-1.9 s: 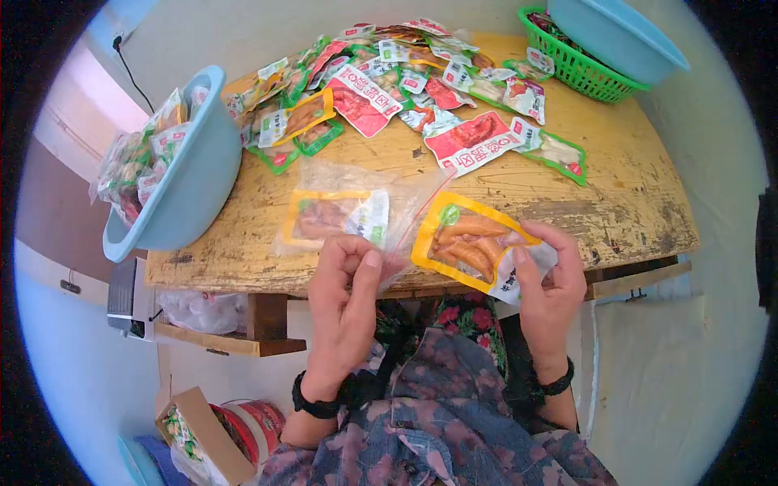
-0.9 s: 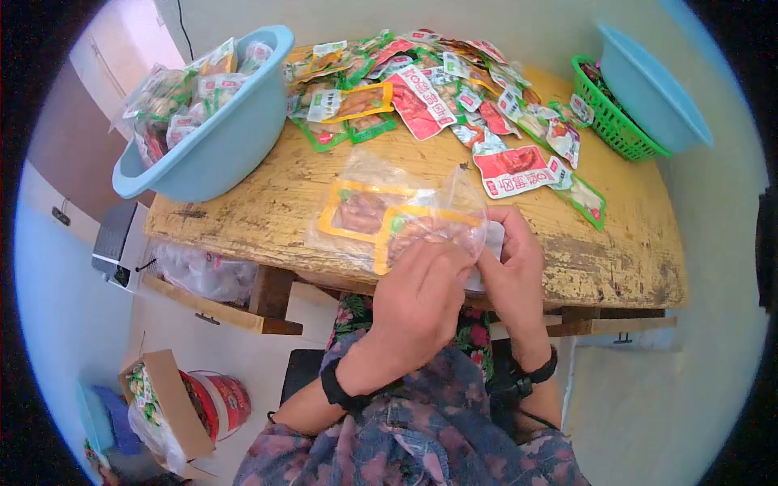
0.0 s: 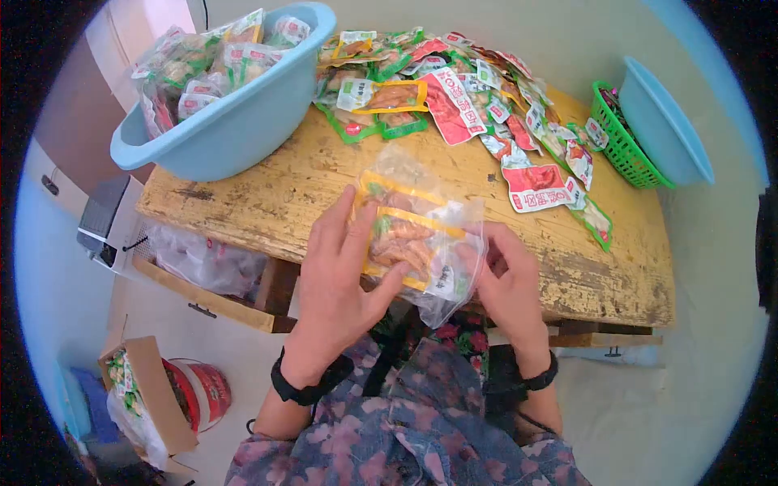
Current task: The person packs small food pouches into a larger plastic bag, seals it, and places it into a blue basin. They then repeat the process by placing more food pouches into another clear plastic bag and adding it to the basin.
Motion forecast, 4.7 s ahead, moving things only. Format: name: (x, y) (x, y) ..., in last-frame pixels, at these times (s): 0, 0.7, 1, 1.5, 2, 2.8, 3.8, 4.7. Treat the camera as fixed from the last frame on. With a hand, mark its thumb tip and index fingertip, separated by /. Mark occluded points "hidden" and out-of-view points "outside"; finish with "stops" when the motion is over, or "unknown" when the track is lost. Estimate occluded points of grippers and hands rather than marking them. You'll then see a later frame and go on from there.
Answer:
clear plastic zip bag: (419, 237) (410, 224) (411, 226) (446, 212) (443, 212) (481, 178) (458, 217) (446, 208)
yellow chicken wing pouch: (401, 197) (398, 196) (402, 196) (422, 191) (420, 187) (453, 179) (418, 179) (427, 171)
yellow chicken wing pouch: (419, 253) (413, 245) (419, 244) (450, 235) (451, 234) (452, 223) (450, 219) (436, 223)
left hand: (393, 268)/(369, 193) (427, 294)/(416, 221) (433, 291)/(423, 223) (429, 284)/(428, 225) (429, 280)/(426, 218) (437, 174)/(430, 175) (398, 189)/(391, 147) (404, 187)/(386, 165)
right hand: (462, 250)/(471, 234) (480, 227)/(494, 206) (483, 200)/(481, 187) (535, 190)/(537, 162) (505, 255)/(505, 220) (559, 126)/(553, 133) (508, 213)/(510, 203) (477, 208)/(483, 199)

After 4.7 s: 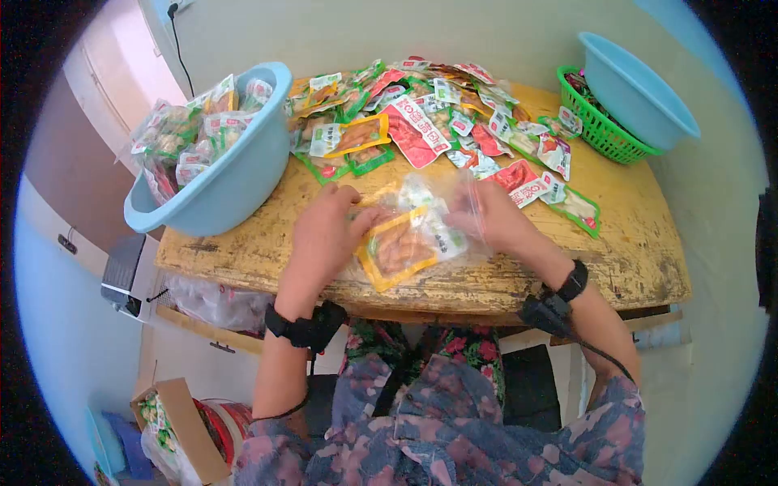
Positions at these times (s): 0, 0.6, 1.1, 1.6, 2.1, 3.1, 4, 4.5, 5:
clear plastic zip bag: (416, 228) (401, 234) (393, 238) (394, 240) (398, 240) (398, 240) (394, 233) (391, 229) (404, 234)
yellow chicken wing pouch: (395, 198) (391, 203) (388, 205) (384, 208) (388, 209) (388, 209) (388, 209) (365, 209) hidden
yellow chicken wing pouch: (408, 244) (396, 247) (381, 253) (379, 257) (372, 255) (372, 255) (372, 255) (351, 254) (373, 266)
yellow chicken wing pouch: (350, 135) (350, 135) (350, 135) (350, 135) (350, 135) (363, 97) (520, 255) (443, 215) (418, 219)
left hand: (372, 217)/(355, 200) (365, 208)/(345, 170) (371, 253)/(355, 194) (372, 267)/(382, 241) (340, 185)/(339, 154) (380, 93)/(378, 87) (451, 267)/(441, 249) (462, 252)/(460, 243) (373, 250)/(325, 192)
right hand: (446, 223)/(453, 213) (439, 241)/(446, 234) (419, 254)/(438, 246) (428, 230)/(441, 227) (501, 258)/(495, 249) (515, 259)/(518, 238) (550, 261)/(554, 250) (469, 219)/(467, 201) (455, 239)/(462, 182)

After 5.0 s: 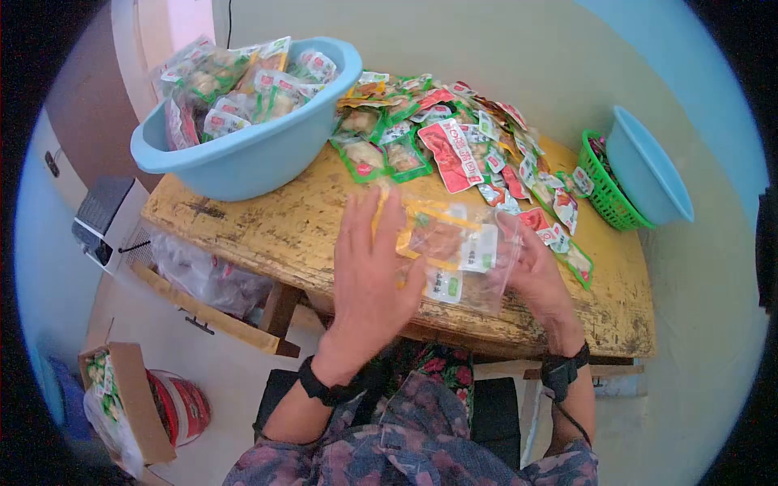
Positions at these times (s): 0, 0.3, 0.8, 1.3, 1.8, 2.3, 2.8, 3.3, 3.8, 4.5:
yellow chicken wing pouch: (428, 279) (418, 273) (437, 263) stops
yellow chicken wing pouch: (447, 241) (425, 227) (420, 223) stops
yellow chicken wing pouch: hidden hidden hidden hidden (514, 141) (514, 122) (511, 207) (514, 328) (545, 260) (486, 266)
left hand: (418, 262)/(396, 194) (408, 264)/(385, 184) (403, 272)/(427, 243) (405, 274)/(427, 247) (404, 278)/(427, 248) (406, 274)/(427, 243) (504, 285)/(491, 234) (496, 348)/(497, 318) (508, 294)/(496, 260) (514, 286)/(512, 280)
right hand: (489, 268)/(500, 218) (468, 256)/(484, 213) (478, 257)/(482, 245) (569, 212)/(567, 215) (517, 156)/(515, 136) (534, 130)/(528, 128) (538, 224)/(518, 215) (545, 309)/(542, 289) (574, 264)/(572, 256) (519, 267)/(517, 254)

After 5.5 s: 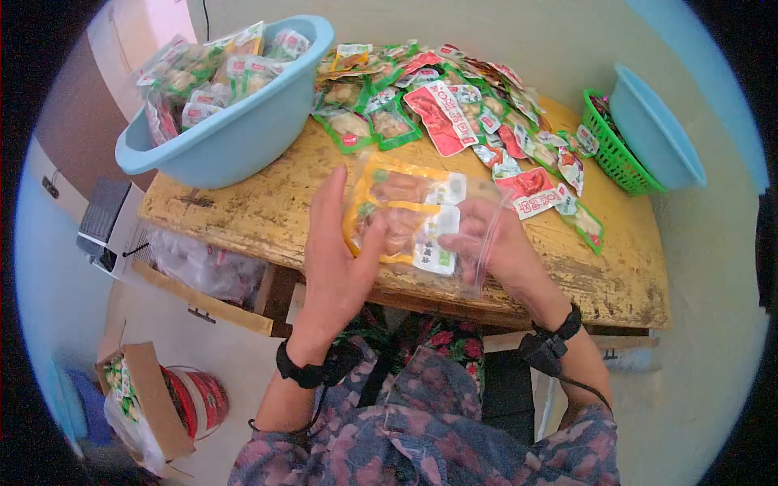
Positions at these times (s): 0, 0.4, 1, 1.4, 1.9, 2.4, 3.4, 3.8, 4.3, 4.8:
clear plastic zip bag: (423, 225) (436, 219) (435, 216) (435, 216) (435, 216) (435, 216) (442, 210) (429, 212) (430, 220) (432, 208)
yellow chicken wing pouch: (411, 187) (418, 184) (416, 186) (416, 186) (416, 186) (416, 186) (416, 186) (388, 185) (381, 184) hidden
yellow chicken wing pouch: (404, 234) (419, 227) (417, 226) (417, 226) (417, 226) (417, 226) (417, 226) (397, 233) (412, 237) (419, 229)
yellow chicken wing pouch: hidden hidden (554, 122) (554, 119) (590, 142) (515, 303) (523, 236) (458, 195) (448, 197) (420, 181)
left hand: (376, 223)/(347, 172) (406, 232)/(408, 191) (403, 237)/(408, 196) (404, 235)/(408, 193) (391, 223)/(392, 172) (493, 298)/(484, 270) (505, 245)/(506, 244) (508, 246)/(509, 238) (380, 197)/(347, 142) (392, 202)/(367, 145)
right hand: (440, 243)/(447, 224) (515, 237)/(505, 242) (550, 123)/(555, 123) (541, 125)/(558, 112) (600, 140)/(598, 132) (539, 313)/(538, 272) (552, 238)/(542, 229) (489, 217)/(480, 197) (500, 219)/(503, 190) (464, 193)/(469, 181)

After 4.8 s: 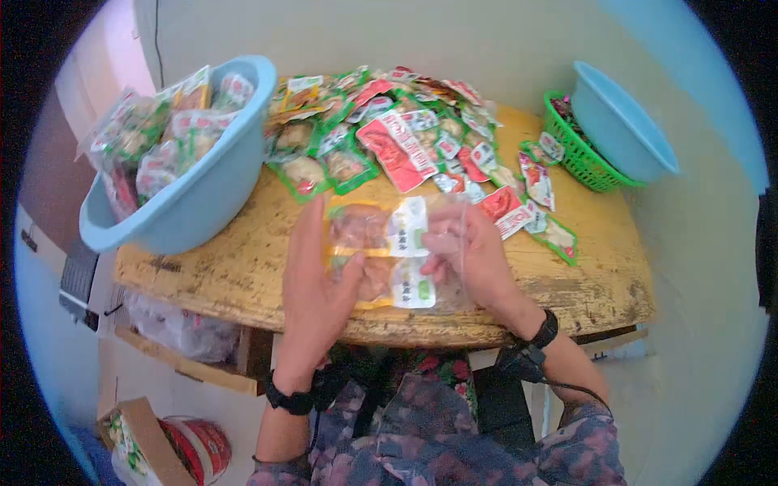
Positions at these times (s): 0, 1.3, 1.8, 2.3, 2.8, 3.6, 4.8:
yellow chicken wing pouch: (383, 282) (373, 281) (373, 281) (373, 281) (373, 281) (373, 281) (333, 283)
yellow chicken wing pouch: hidden (300, 113) (310, 106) (416, 151) (435, 349) (535, 248) (413, 270)
left hand: (353, 257)/(319, 201) (355, 261)/(329, 217) (351, 260)/(325, 219) (327, 262)/(297, 219) (386, 331)/(374, 273) (479, 306)/(467, 279) (445, 286)/(434, 267)
right hand: (426, 237)/(430, 221) (383, 97)/(380, 82) (330, 109)/(327, 104) (477, 134)/(462, 133) (500, 338)/(497, 331) (560, 254)/(559, 244) (448, 268)/(435, 245)

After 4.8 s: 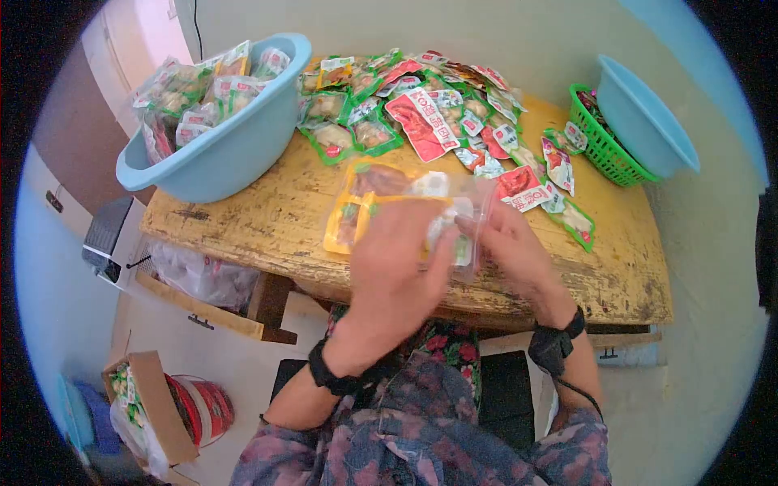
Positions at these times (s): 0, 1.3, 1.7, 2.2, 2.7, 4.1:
yellow chicken wing pouch: (425, 228) (391, 227) (378, 227) (385, 229) (391, 237) (391, 237)
left hand: (450, 233)/(439, 213) (365, 220)/(351, 190) (360, 219)/(346, 197) (378, 216)/(357, 188) (360, 193)/(335, 152) (330, 89)/(324, 89)
right hand: (458, 227)/(448, 206) (512, 217)/(506, 201) (537, 224)/(532, 198) (568, 227)/(557, 201) (551, 221)/(548, 194) (544, 212)/(532, 198)

